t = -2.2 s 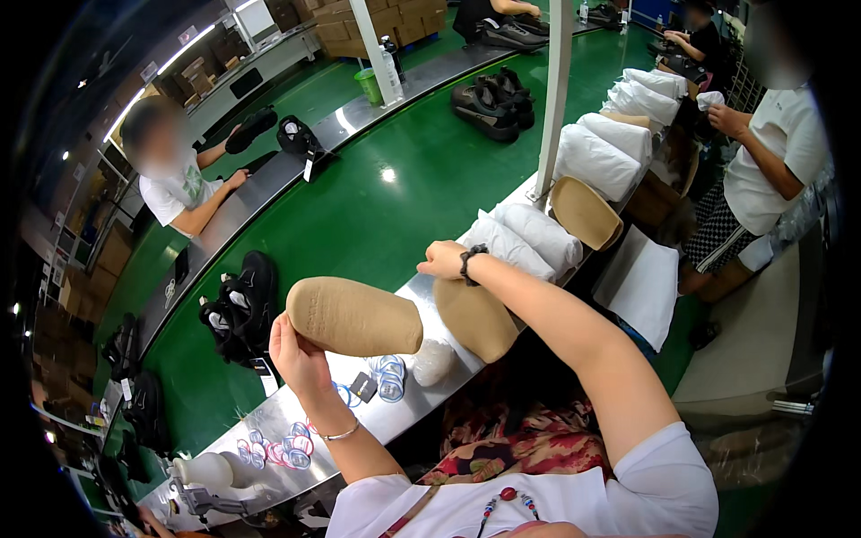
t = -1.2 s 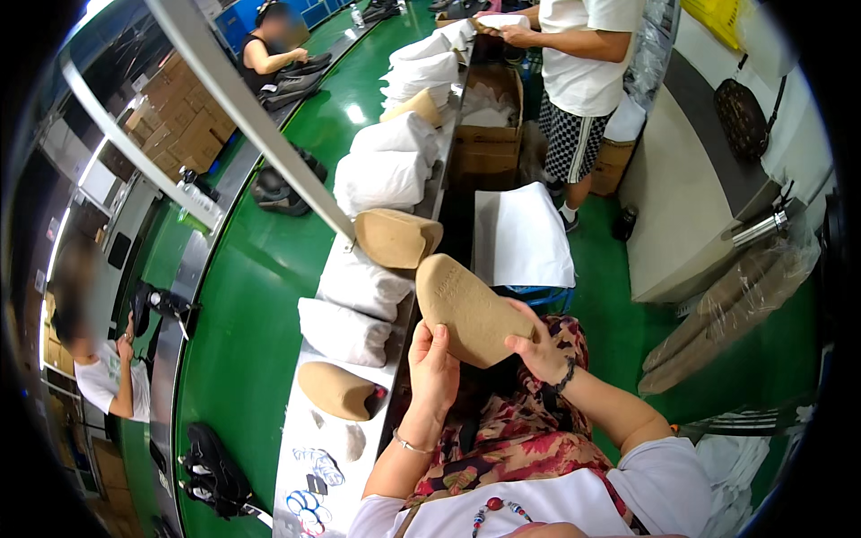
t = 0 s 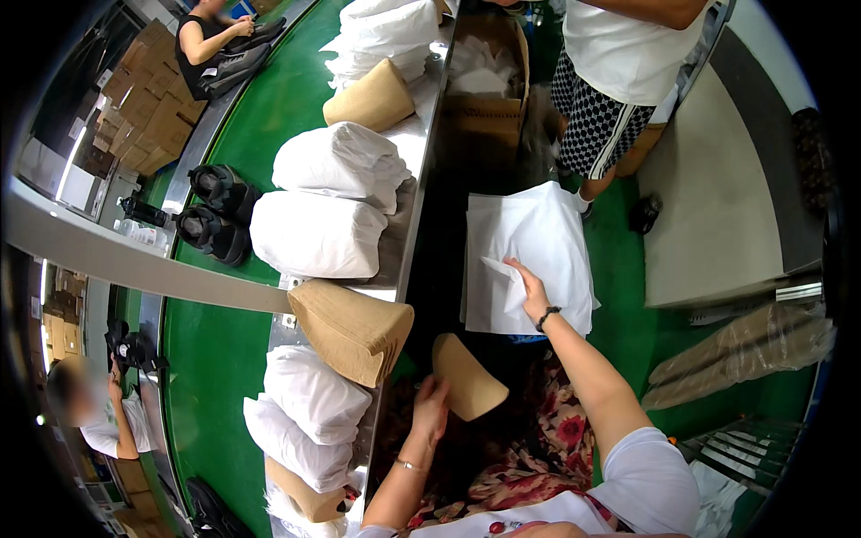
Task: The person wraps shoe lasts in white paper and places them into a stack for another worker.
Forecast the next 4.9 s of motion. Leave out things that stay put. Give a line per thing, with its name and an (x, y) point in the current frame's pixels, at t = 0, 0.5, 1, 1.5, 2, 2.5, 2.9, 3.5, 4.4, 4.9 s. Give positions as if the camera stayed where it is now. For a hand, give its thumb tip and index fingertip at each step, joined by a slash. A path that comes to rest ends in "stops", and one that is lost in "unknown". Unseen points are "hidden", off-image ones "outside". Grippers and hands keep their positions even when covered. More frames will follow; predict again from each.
white wrapping paper sheet: (529, 258) (512, 382) (516, 423) (521, 424) (445, 442) (447, 470) (447, 464) (416, 467) (372, 445) (369, 456)
left hand: (446, 378)/(448, 370) (477, 357)/(492, 346) (486, 425)/(498, 416) (427, 453)/(421, 433) (435, 488)/(411, 443) (385, 531)/(427, 460) (384, 513)/(417, 450) (370, 510)/(395, 463) (324, 487)/(361, 446) (337, 518)/(365, 460)
right hand: (511, 283)/(506, 266) (508, 373)/(510, 340) (487, 437)/(514, 348) (515, 430)/(597, 380) (435, 520)/(465, 483) (488, 476)/(460, 468) (472, 468)/(448, 449) outside/(480, 479) (462, 501)/(459, 496) (472, 509)/(455, 498)

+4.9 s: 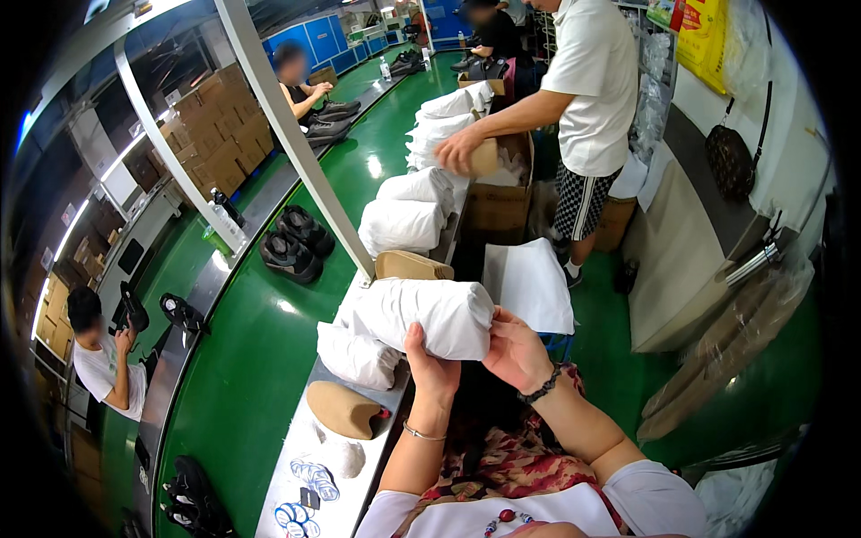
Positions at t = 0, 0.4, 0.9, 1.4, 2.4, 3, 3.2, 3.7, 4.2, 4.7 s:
white wrapping paper sheet: (428, 317) (439, 319) (434, 325) (424, 327) (428, 325) (459, 300) (453, 311) (406, 349) (363, 356) (354, 355)
left hand: (411, 325)/(433, 298) (420, 334)/(454, 303) (420, 349)/(445, 303) (413, 348)/(441, 308) (418, 344)/(429, 318) (405, 347)/(410, 323) (379, 345)/(351, 324) (333, 335)/(346, 351) (336, 328)/(331, 331) (304, 341)/(290, 336)
right hand: (494, 319)/(484, 311) (511, 323)/(482, 303) (504, 339)/(476, 320) (525, 324)/(472, 327) (445, 368)/(482, 318) (485, 334)/(507, 297) (484, 354)/(516, 301) (437, 376)/(455, 327) (368, 377)/(390, 336) (384, 381)/(402, 336)

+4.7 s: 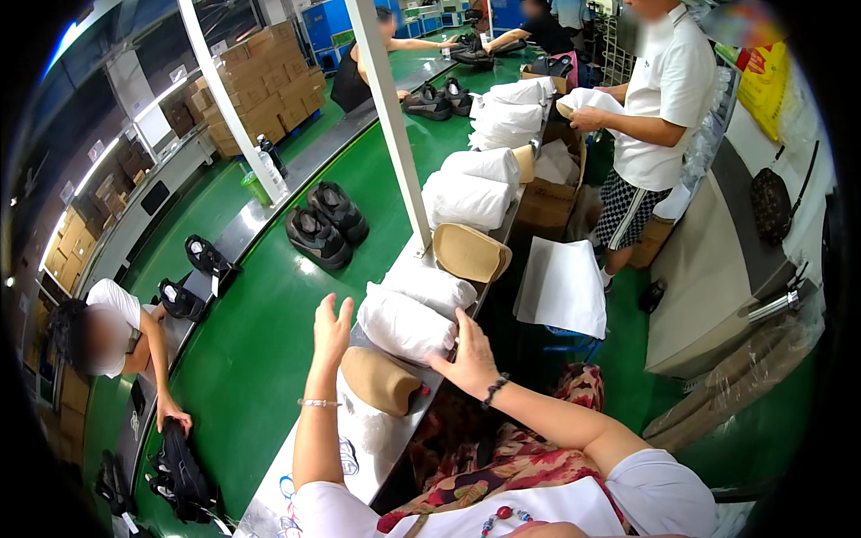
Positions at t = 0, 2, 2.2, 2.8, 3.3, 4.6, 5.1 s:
tan cardboard shoe form: hidden (456, 260) (443, 251) (438, 249) (493, 238) (528, 341) (542, 282)
white wrapping paper sheet: (561, 286) (561, 286) (561, 286) (561, 286) (561, 286) (564, 286) (564, 349)
left hand: (347, 303)/(330, 296) (461, 247)/(466, 245) (455, 244)/(460, 242) (427, 240)/(432, 238) (471, 241)/(479, 234) (518, 336)/(521, 339) (543, 313)/(550, 313)
right hand: (431, 357)/(459, 312) (460, 249)/(452, 239) (465, 241)/(459, 233) (475, 229)/(471, 228) (526, 251)/(525, 231) (557, 293)/(553, 287) (563, 315)/(563, 291)

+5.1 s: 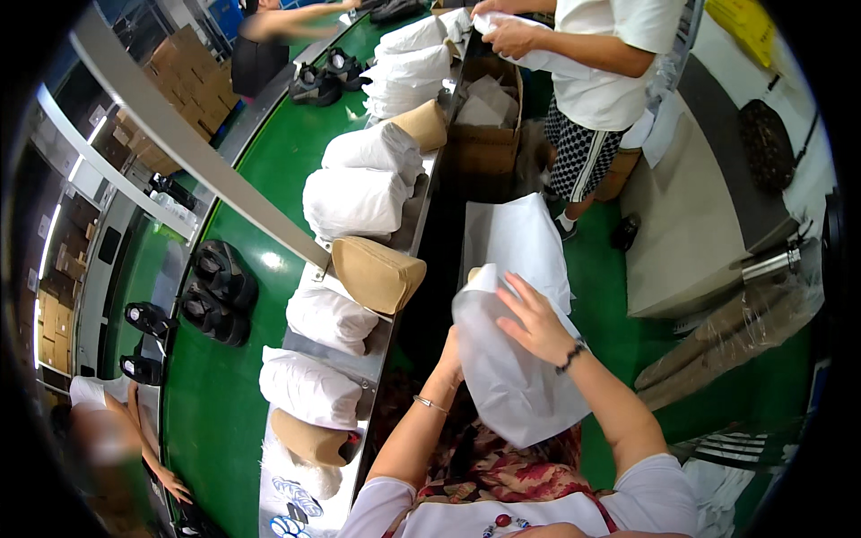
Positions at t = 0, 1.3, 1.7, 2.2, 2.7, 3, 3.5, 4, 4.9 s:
white wrapping paper sheet: (511, 363) (522, 386) (541, 375) (501, 356) (468, 357) (473, 358) (453, 362) (446, 371) (407, 337)
left hand: (480, 318)/(492, 313) (443, 368)/(417, 323) (419, 329)/(430, 331) (461, 374)/(447, 339) (454, 370)/(448, 343) (432, 378)/(456, 340) (394, 370)/(449, 334) (378, 388)/(458, 338) (419, 358)/(425, 319)
right hand: (501, 327)/(500, 293) (484, 376)/(459, 329) (487, 368)/(436, 348) (465, 333)/(474, 266) (474, 347)/(478, 297) (518, 328)/(494, 324) (504, 341)/(481, 335) (499, 349)/(471, 337) (482, 384)/(496, 302)

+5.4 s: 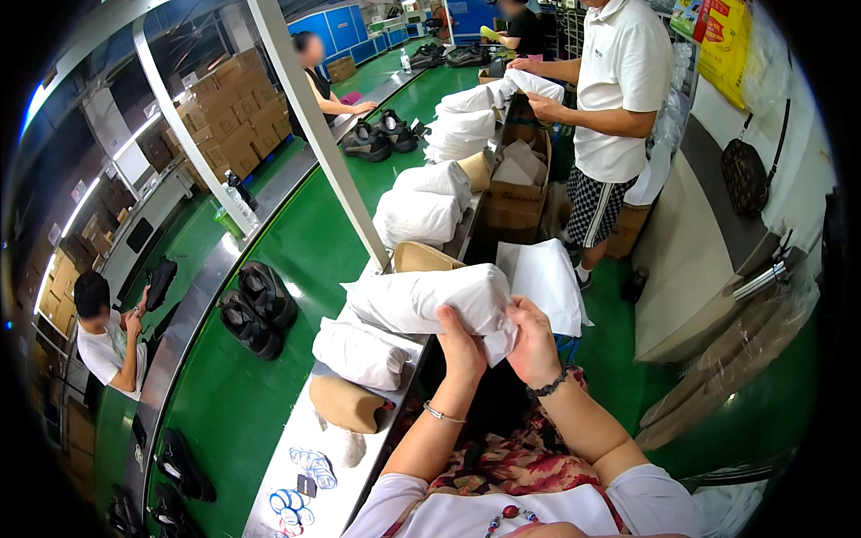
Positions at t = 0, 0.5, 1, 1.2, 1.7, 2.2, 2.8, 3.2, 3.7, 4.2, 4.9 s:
white wrapping paper sheet: (437, 301) (457, 292) (463, 296) (466, 292) (450, 282) (390, 270) (381, 301) stops
tan cardboard shoe form: (347, 403) (347, 403) (347, 403) (347, 403) (347, 403) (347, 403) (347, 403) (333, 402) (314, 372) (487, 322) (490, 360)
left hand: (438, 309)/(458, 288) (466, 315)/(478, 294) (461, 317)/(500, 292) (480, 316)/(486, 290) (419, 298)/(379, 277) (353, 242)/(361, 258) (352, 264)/(345, 272) (302, 351)/(297, 354) (267, 341)/(278, 343) (459, 331)/(455, 318) (473, 353)/(472, 354)
right hand: (510, 311)/(501, 302) (513, 319)/(513, 315) (540, 302)/(513, 292) (543, 311)/(525, 298) (485, 323)/(505, 277) (404, 296)/(423, 254) (400, 324)/(420, 285) (372, 404)/(362, 382) (355, 395)/(349, 366) (522, 365)/(537, 337) (506, 312)/(507, 295)

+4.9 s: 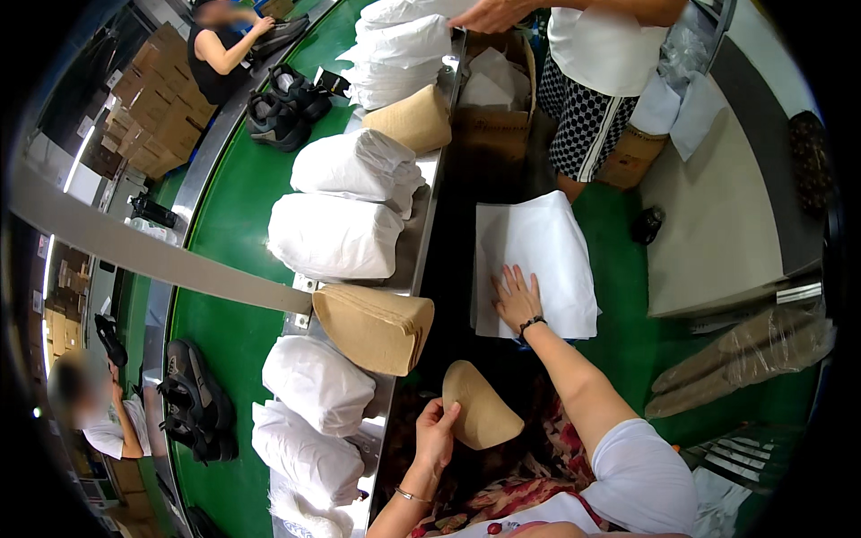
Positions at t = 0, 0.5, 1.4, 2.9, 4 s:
white wrapping paper sheet: (538, 265) (525, 267) (506, 464) (502, 474) (460, 499)
left hand: (456, 403)/(455, 399) (469, 384)/(468, 381) (476, 448)/(480, 430) (401, 477)/(422, 452) outside/(444, 463)
right hand: (498, 301)/(496, 277) (539, 284)/(529, 280) (481, 437)/(486, 377) (476, 463)/(514, 432) (519, 475)/(481, 462)

